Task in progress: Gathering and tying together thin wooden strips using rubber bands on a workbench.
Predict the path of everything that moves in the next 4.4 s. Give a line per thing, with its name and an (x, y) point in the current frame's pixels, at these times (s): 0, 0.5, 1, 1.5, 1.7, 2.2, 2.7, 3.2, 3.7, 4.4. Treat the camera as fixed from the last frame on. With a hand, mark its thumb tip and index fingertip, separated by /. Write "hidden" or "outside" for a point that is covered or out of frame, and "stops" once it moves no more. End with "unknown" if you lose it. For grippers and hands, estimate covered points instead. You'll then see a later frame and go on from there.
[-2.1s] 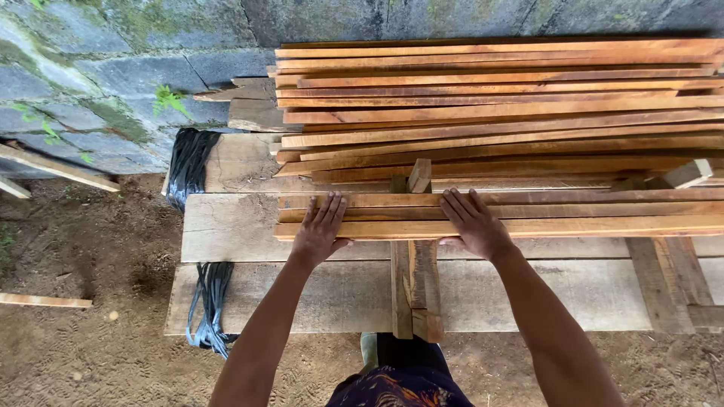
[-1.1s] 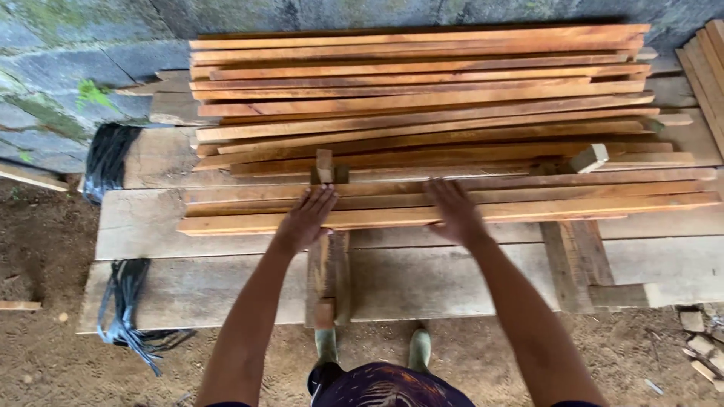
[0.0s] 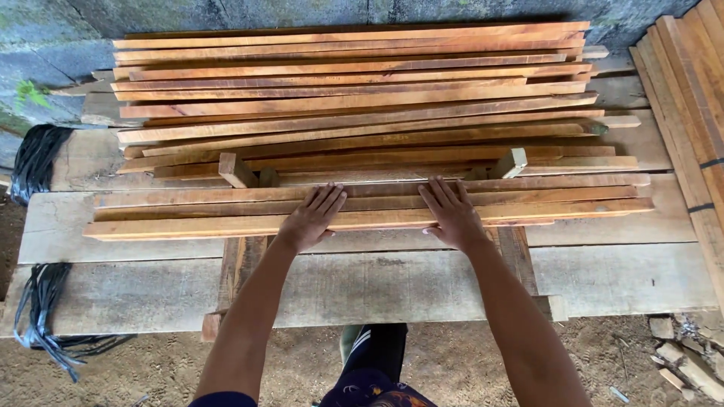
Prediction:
stack of thin wooden strips: (376, 219) (376, 219) (374, 217) (377, 230) (377, 240) (371, 264) (371, 271) (378, 269) (384, 271) (382, 280)
left hand: (328, 233)/(345, 194) (325, 231)/(341, 192) (295, 211)/(310, 196) (294, 227)/(308, 215) (297, 234)/(300, 230) (295, 255)/(297, 252) (293, 264)/(298, 260) (300, 279)/(301, 260) (365, 282)/(364, 266) (311, 298)/(294, 277)
right hand: (428, 231)/(419, 188) (430, 229)/(419, 192) (453, 225)/(440, 190) (454, 237)/(445, 204) (454, 246)/(451, 220) (457, 265)/(456, 248) (454, 273)/(456, 258) (458, 285)/(459, 264) (410, 286)/(408, 267) (456, 283)/(472, 276)

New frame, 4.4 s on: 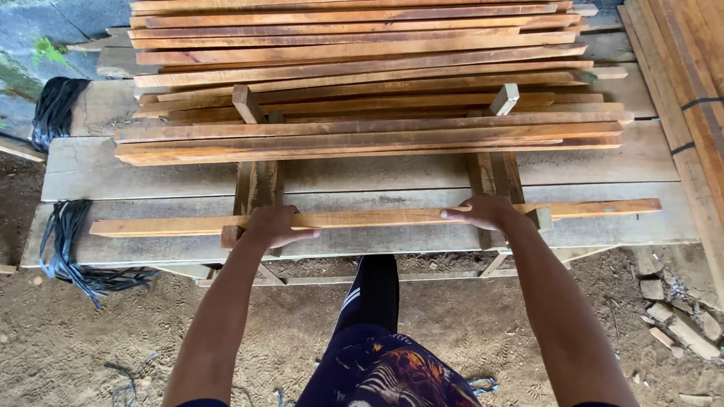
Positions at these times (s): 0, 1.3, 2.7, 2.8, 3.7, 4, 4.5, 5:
stack of thin wooden strips: (377, 218) (351, 203) (383, 192) stops
stack of thin wooden strips: (371, 140) (371, 140) (383, 146) (381, 152) (378, 158) (379, 167) (379, 176) (377, 188)
left hand: (311, 234)/(295, 220) (305, 203)/(287, 227) (298, 150)/(296, 159) (300, 158)/(298, 166) (300, 183)/(299, 165) (300, 187)/(298, 173) (315, 194)/(297, 189) (311, 191)/(300, 200)
right hand: (445, 217)/(461, 217) (427, 201)/(449, 224) (488, 137)/(481, 153) (489, 141)/(480, 158) (461, 173)/(461, 158) (464, 180)/(467, 176) (448, 186)/(462, 182) (443, 189)/(459, 200)

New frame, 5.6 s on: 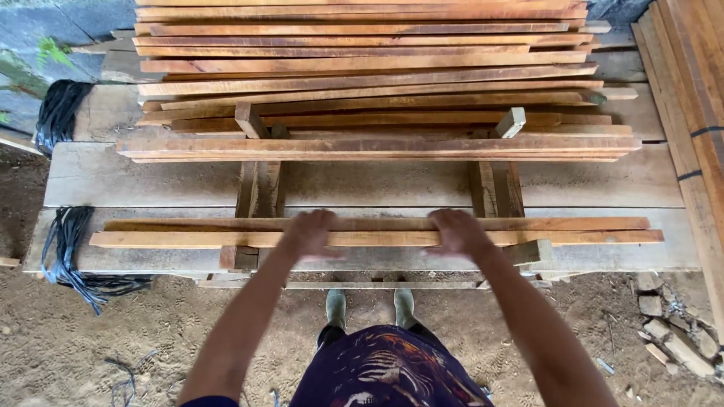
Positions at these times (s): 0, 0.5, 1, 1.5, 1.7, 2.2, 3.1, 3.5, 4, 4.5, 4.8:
stack of thin wooden strips: (379, 147) (379, 147) (379, 147) (379, 147) (379, 147) (375, 141) (374, 149) (374, 168) (370, 194) (374, 208) (372, 206)
left hand: (343, 256)/(332, 217) (297, 250)/(295, 225) (299, 250)/(297, 223) (301, 214)/(296, 224) (301, 219)/(302, 219) (308, 167)/(306, 142) (309, 179)/(300, 161) (309, 196)/(299, 177) (308, 201)/(294, 199) (305, 206)/(298, 207) (348, 212)/(334, 208)
right hand: (429, 253)/(430, 218) (455, 250)/(464, 219) (447, 247)/(459, 216) (450, 215)/(458, 222) (455, 217)/(459, 224) (445, 172)/(446, 138) (431, 174)/(448, 161) (432, 190)/(450, 174) (436, 190)/(447, 197) (433, 199)/(444, 210) (393, 211)/(407, 209)

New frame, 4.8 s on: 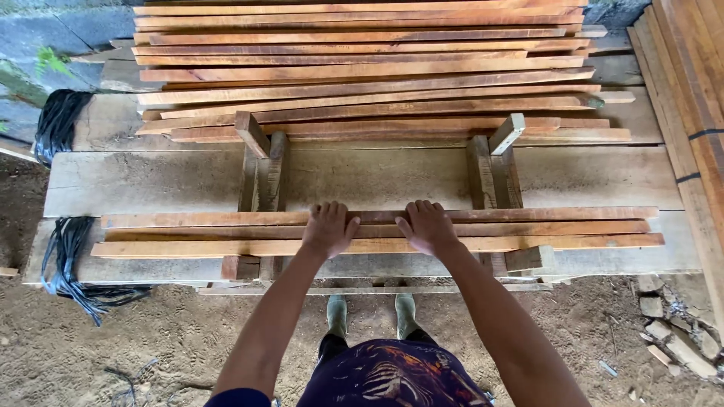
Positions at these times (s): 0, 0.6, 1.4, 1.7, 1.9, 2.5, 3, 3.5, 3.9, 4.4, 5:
stack of thin wooden strips: (379, 245) (379, 245) (379, 245) (379, 245) (379, 245) (379, 245) (379, 245) (377, 253) (372, 253) (360, 251) (359, 248)
stack of thin wooden strips: (379, 232) (379, 232) (379, 232) (379, 232) (379, 232) (379, 232) (379, 232) (377, 238) (374, 238) (365, 237) (363, 234)
stack of thin wooden strips: (381, 217) (378, 220) (378, 221) (381, 222) (379, 221) (380, 219) (381, 223) (379, 224) (376, 225) (370, 224) (365, 220)
left hand: (354, 221)/(340, 217) (313, 224)/(304, 216) (309, 228)/(303, 215) (314, 216)/(308, 213) (356, 220)/(348, 220) (310, 212)/(302, 219) (310, 212)/(306, 216) (370, 268)/(352, 217) (364, 271)/(353, 218) (321, 237)/(320, 209) (242, 220)/(236, 221)
right hand: (401, 220)/(414, 217) (454, 222)/(460, 211) (461, 228)/(458, 213) (452, 221)/(462, 216) (406, 227)/(415, 215) (443, 224)/(463, 216) (448, 217)/(459, 215) (406, 269)/(414, 213) (397, 266)/(403, 216) (369, 263)/(379, 215) (369, 260)/(376, 212)

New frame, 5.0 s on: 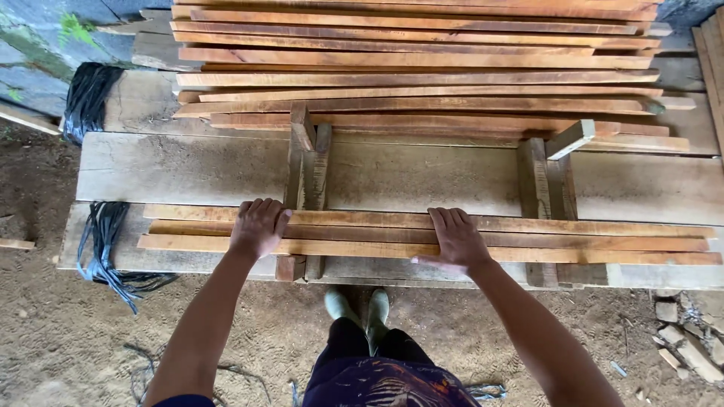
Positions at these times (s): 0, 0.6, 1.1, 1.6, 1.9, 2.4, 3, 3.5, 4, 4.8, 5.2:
stack of thin wooden strips: (421, 250) (441, 251) stops
stack of thin wooden strips: (421, 235) (427, 236) (427, 237) (436, 238) (443, 241) (444, 235) stops
stack of thin wooden strips: (422, 220) (431, 220) (433, 220) (441, 223) (446, 226) (445, 220) stops
black rubber band strip: hidden hidden hidden hidden hidden hidden hidden hidden hidden (121, 230) (214, 255)
left hand: (289, 213)/(281, 213) (298, 216)/(290, 217) (290, 221)/(290, 212) (235, 213)/(227, 213) (234, 214)/(231, 210) (226, 222)/(222, 200) (234, 233)/(230, 206) (226, 234)/(232, 224) (121, 241)/(114, 235) (121, 248)/(124, 256) (219, 275)/(218, 270)
right hand: (421, 261)/(431, 212) (387, 236)/(410, 216) (327, 228)/(348, 220) (341, 226)/(359, 218) (335, 222)/(355, 208) (241, 234)/(271, 213) (254, 227)/(265, 208) (243, 224)/(264, 208) (241, 223)/(264, 209) (211, 244)/(232, 216) (220, 297)/(216, 274)

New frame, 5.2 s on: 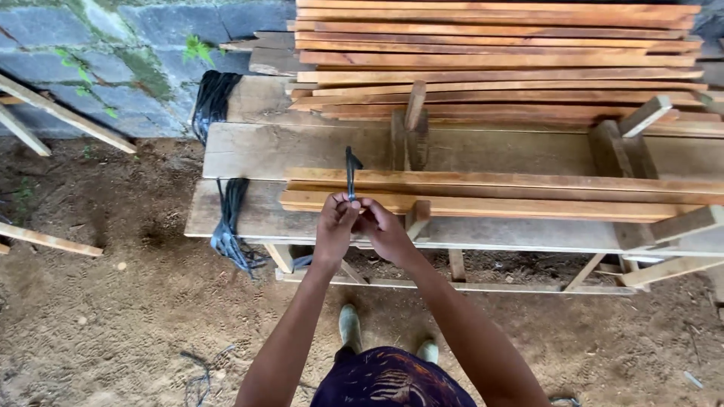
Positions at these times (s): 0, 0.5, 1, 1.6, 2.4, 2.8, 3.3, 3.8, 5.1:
black rubber band strip: (352, 187) (424, 232) (476, 249) (519, 196) (523, 162) (511, 152) (493, 170) (471, 182) (472, 187)
left hand: (356, 204)/(353, 202) (353, 215)/(356, 215) (449, 232)/(451, 231) (465, 182)/(465, 179) (475, 151)/(475, 149) (468, 158)/(433, 155) (466, 237)/(473, 233) (462, 232)/(460, 232) (450, 226)/(461, 218)
right hand: (355, 224)/(350, 205) (511, 251)/(502, 249) (587, 239)/(587, 226) (529, 205)/(523, 198) (506, 164)/(500, 153) (501, 150)/(498, 147) (482, 171)/(482, 172) (477, 172)/(476, 174) (480, 169)/(471, 170)

